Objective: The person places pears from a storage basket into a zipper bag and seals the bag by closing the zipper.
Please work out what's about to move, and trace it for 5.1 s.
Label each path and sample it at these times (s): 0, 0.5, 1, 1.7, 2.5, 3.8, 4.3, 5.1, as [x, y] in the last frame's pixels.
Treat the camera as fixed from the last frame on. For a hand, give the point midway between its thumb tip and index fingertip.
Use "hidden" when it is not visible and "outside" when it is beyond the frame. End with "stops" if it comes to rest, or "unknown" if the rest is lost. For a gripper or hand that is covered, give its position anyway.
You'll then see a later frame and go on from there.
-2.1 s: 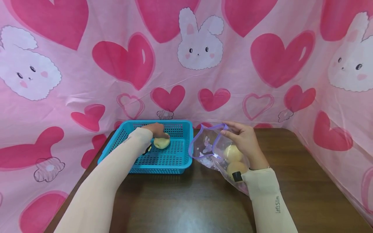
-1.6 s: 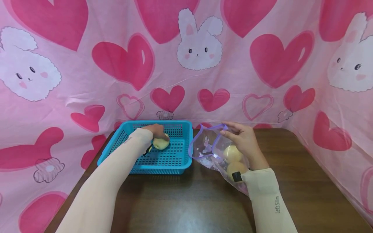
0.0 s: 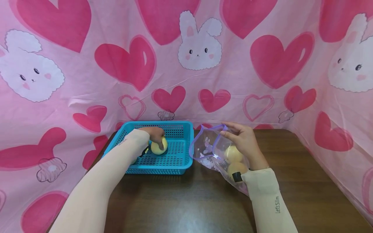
pale yellow pear: [159, 146] [160, 144] [160, 144] [160, 143] [160, 142] [162, 141] [163, 138] [165, 135]

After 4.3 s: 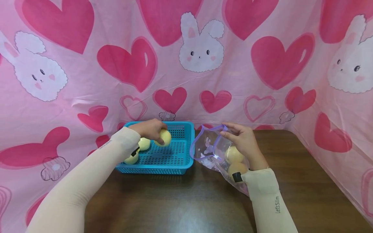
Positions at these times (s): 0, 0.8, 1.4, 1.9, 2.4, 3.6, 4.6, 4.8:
pale yellow pear: [164, 138] [166, 135] [174, 135] [178, 134] [182, 134] [197, 142] [205, 144] [208, 146]
left hand: [165, 139] [168, 137] [174, 136] [178, 135] [182, 136] [197, 144] [207, 147] [210, 149]

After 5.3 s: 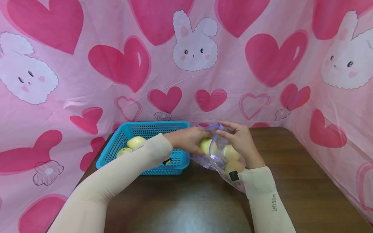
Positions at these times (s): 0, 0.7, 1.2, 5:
pale yellow pear: [208, 146] [218, 154] [223, 159] hidden
left hand: [210, 149] [217, 155] [226, 158] unknown

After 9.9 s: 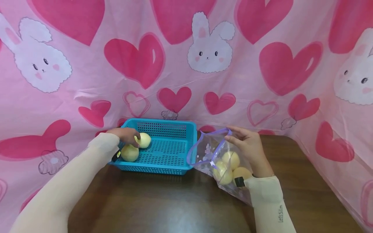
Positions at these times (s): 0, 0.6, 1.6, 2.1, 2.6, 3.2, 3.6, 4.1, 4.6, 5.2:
pale yellow pear: [129, 153] [130, 152] [130, 155] [130, 155] [134, 154] [142, 149] [145, 148] [151, 146] [160, 145] [168, 143]
left hand: [138, 145] [135, 150] [133, 152] [133, 155] [136, 154] [146, 151] [149, 149] [155, 147] [164, 147] [170, 145]

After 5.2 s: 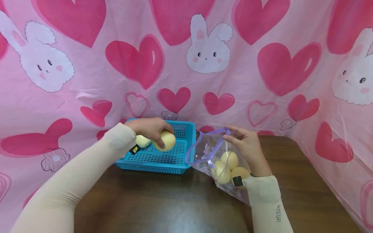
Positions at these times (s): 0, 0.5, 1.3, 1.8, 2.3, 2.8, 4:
pale yellow pear: [165, 141] [171, 142] [184, 144] [197, 145] [203, 148] [206, 149] [215, 151]
left hand: [168, 144] [175, 146] [186, 149] [199, 150] [207, 153] [209, 154] [218, 159]

